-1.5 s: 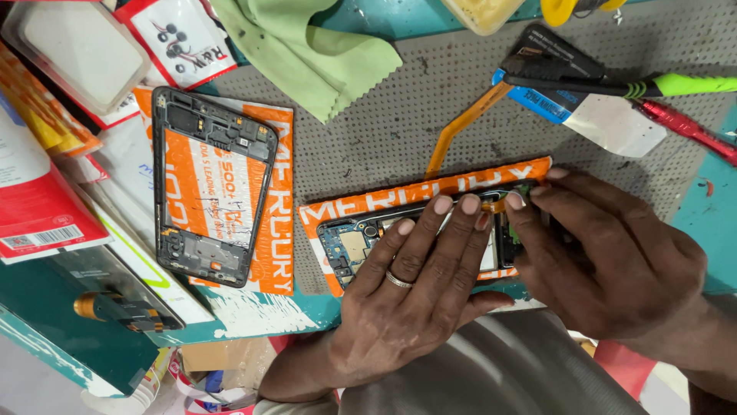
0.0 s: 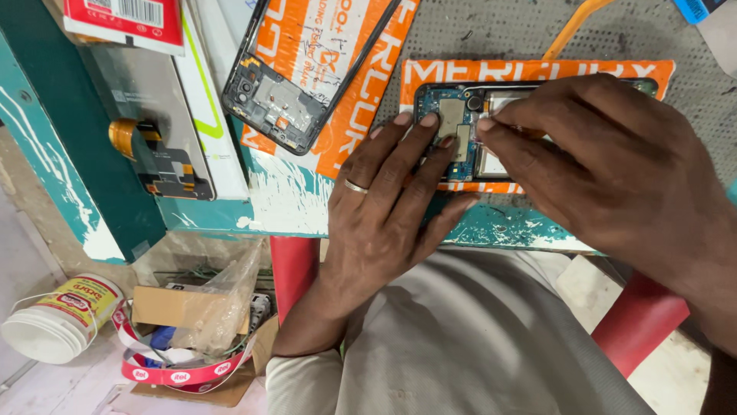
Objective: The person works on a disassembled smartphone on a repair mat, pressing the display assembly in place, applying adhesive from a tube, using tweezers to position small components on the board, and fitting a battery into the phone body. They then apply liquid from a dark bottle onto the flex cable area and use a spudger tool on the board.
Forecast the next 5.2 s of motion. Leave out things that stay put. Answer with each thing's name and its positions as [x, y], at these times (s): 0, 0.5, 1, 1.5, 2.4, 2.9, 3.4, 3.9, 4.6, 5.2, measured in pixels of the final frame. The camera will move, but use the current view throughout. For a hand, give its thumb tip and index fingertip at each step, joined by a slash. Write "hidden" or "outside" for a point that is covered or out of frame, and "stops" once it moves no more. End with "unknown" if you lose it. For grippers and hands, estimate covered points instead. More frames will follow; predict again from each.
orange flex cable with printed text: [532, 133] [611, 99] hidden hidden [545, 147] hidden hidden hidden hidden [641, 115]
opened smartphone with white battery: [533, 130] [542, 135] [544, 135] [545, 136] [552, 143] [557, 141] [557, 141] [560, 146] [574, 144] [568, 144]
left hand: [470, 193]/[447, 140] [478, 192]/[454, 144] [483, 191]/[459, 143] [483, 192]/[457, 143] [485, 201]/[469, 151] [486, 201]/[473, 148] [486, 203]/[470, 150] [489, 208]/[477, 158] [482, 204]/[493, 155] [485, 206]/[491, 153]
right hand: [519, 174]/[494, 129] [521, 160]/[509, 133] [533, 152]/[506, 136] [520, 136]/[511, 129] [511, 161]/[501, 131] [517, 164]/[520, 123] [514, 160]/[512, 126] [539, 142]/[522, 123] [578, 150]/[560, 130] [546, 188]/[545, 133]

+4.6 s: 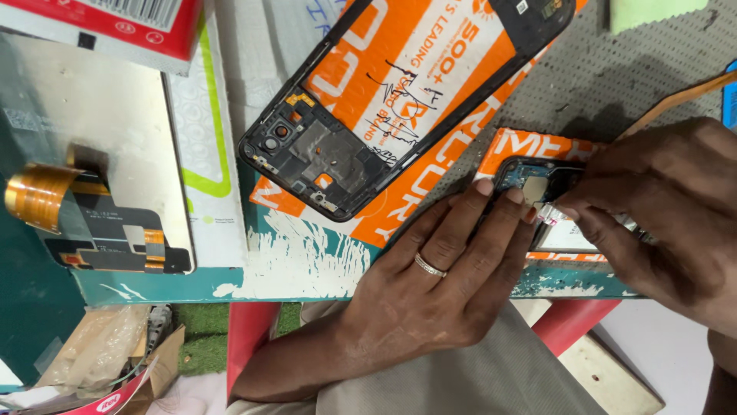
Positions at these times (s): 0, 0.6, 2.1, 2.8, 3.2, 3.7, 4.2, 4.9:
orange flex cable with printed text: hidden [651, 193] hidden hidden [638, 187] [640, 183] [641, 179] hidden
opened smartphone with white battery: [593, 211] [588, 210] [585, 210] [586, 210] [577, 205] [577, 193] [578, 189] [586, 193]
left hand: [503, 261]/[520, 212] [502, 261]/[515, 209] [491, 252]/[509, 208] [497, 257]/[509, 210] [499, 251]/[506, 202] [502, 234]/[503, 188] [501, 224]/[501, 182] [498, 232]/[516, 188]
right hand: [576, 205]/[571, 189] [550, 241]/[556, 190] [566, 212]/[573, 184] [567, 236]/[552, 195] [571, 227]/[543, 193] [545, 203]/[541, 186] [554, 227]/[545, 178] [561, 194]/[555, 185]

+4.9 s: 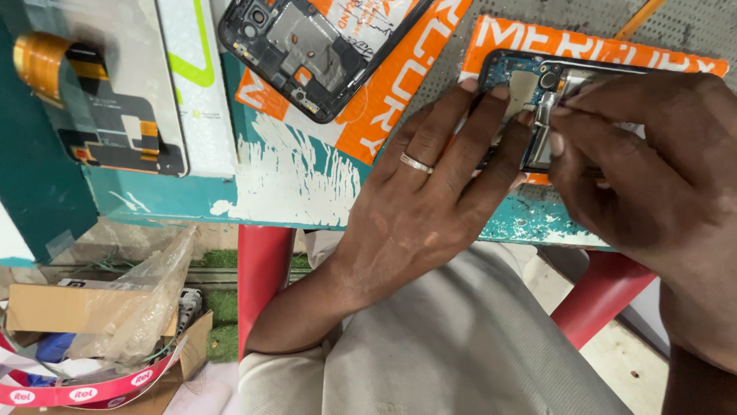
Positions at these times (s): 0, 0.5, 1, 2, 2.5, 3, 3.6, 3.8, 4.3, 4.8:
orange flex cable with printed text: hidden hidden hidden hidden [649, 96] [642, 99] [660, 90] [651, 94] [624, 111] [624, 111]
opened smartphone with white battery: [593, 119] [603, 122] [639, 128] [631, 128] [609, 133] [606, 135] [606, 132] [605, 135] [591, 125] [567, 120]
left hand: [502, 171]/[517, 117] [511, 181]/[527, 122] [510, 191]/[527, 140] [511, 199]/[521, 153] [515, 202]/[521, 156] [509, 202]/[522, 153] [510, 193]/[522, 141] [505, 196]/[520, 143] [496, 176]/[517, 128] [458, 171]/[487, 125]
right hand: [569, 129]/[559, 112] [592, 137]/[580, 107] [646, 147]/[646, 133] [639, 160]/[621, 131] [611, 166]/[600, 120] [590, 164]/[575, 131] [595, 163]/[571, 131] [578, 158]/[562, 132] [628, 182]/[610, 146] [557, 193]/[553, 165]

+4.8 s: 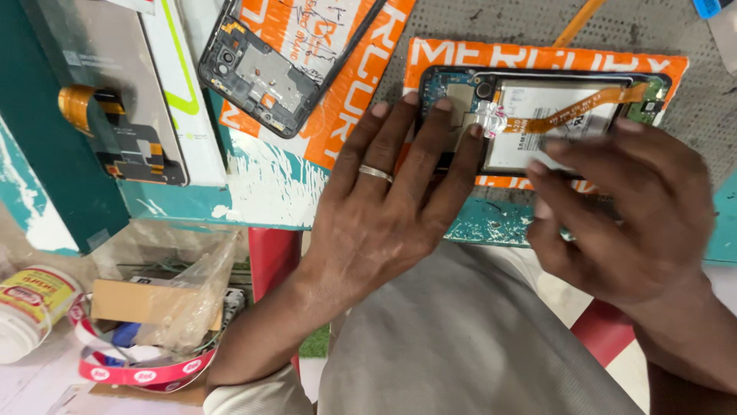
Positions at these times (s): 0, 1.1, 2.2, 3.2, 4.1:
orange flex cable with printed text: [570, 113] [567, 108] [523, 124] [537, 110] [605, 95]
opened smartphone with white battery: [541, 122] [532, 125] stops
left hand: [440, 176]/[463, 131] [442, 174]/[457, 113] [447, 169]/[454, 101] [443, 165]/[456, 107] [429, 170]/[449, 129]
right hand: [545, 196]/[537, 168] [503, 187]/[496, 148] [493, 196]/[496, 133] [529, 193]/[542, 123] [485, 166]/[480, 129]

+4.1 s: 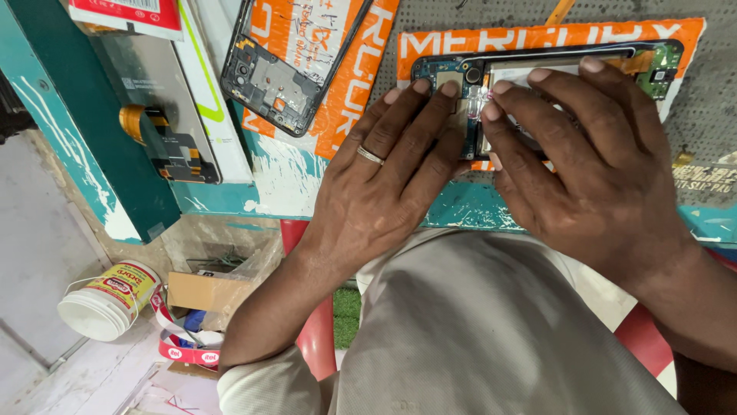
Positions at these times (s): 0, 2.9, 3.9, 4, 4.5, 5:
orange flex cable with printed text: [631, 65] [545, 103] [545, 103] [545, 103] [546, 111] [586, 84]
left hand: [443, 158]/[460, 116] [430, 173]/[448, 101] [461, 166]/[460, 128] [465, 164]/[460, 129] [474, 171]/[465, 125] [468, 166]/[455, 126]
right hand: [502, 151]/[493, 113] [595, 195]/[648, 130] [499, 117]/[517, 109] [499, 112]/[522, 115] [527, 147]/[504, 100] [512, 114]/[533, 109]

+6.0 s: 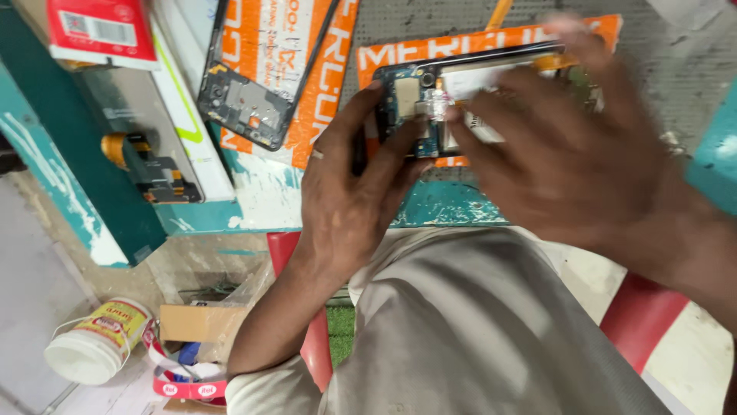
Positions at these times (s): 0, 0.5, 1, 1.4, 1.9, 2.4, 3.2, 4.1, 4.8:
left hand: [424, 165]/[414, 117] [404, 172]/[417, 122] [414, 176]/[409, 101] [420, 167]/[405, 94] [394, 168]/[405, 101] [397, 174]/[408, 105] [398, 175]/[409, 104] [409, 157]/[349, 103] [379, 151]/[354, 106]
right hand: [504, 159]/[488, 122] [626, 197]/[612, 166] [619, 189]/[604, 161] [622, 183]/[611, 151] [615, 176]/[607, 135] [593, 138]/[575, 88] [578, 89]/[597, 68] [528, 164]/[600, 96] [615, 111]/[659, 71]

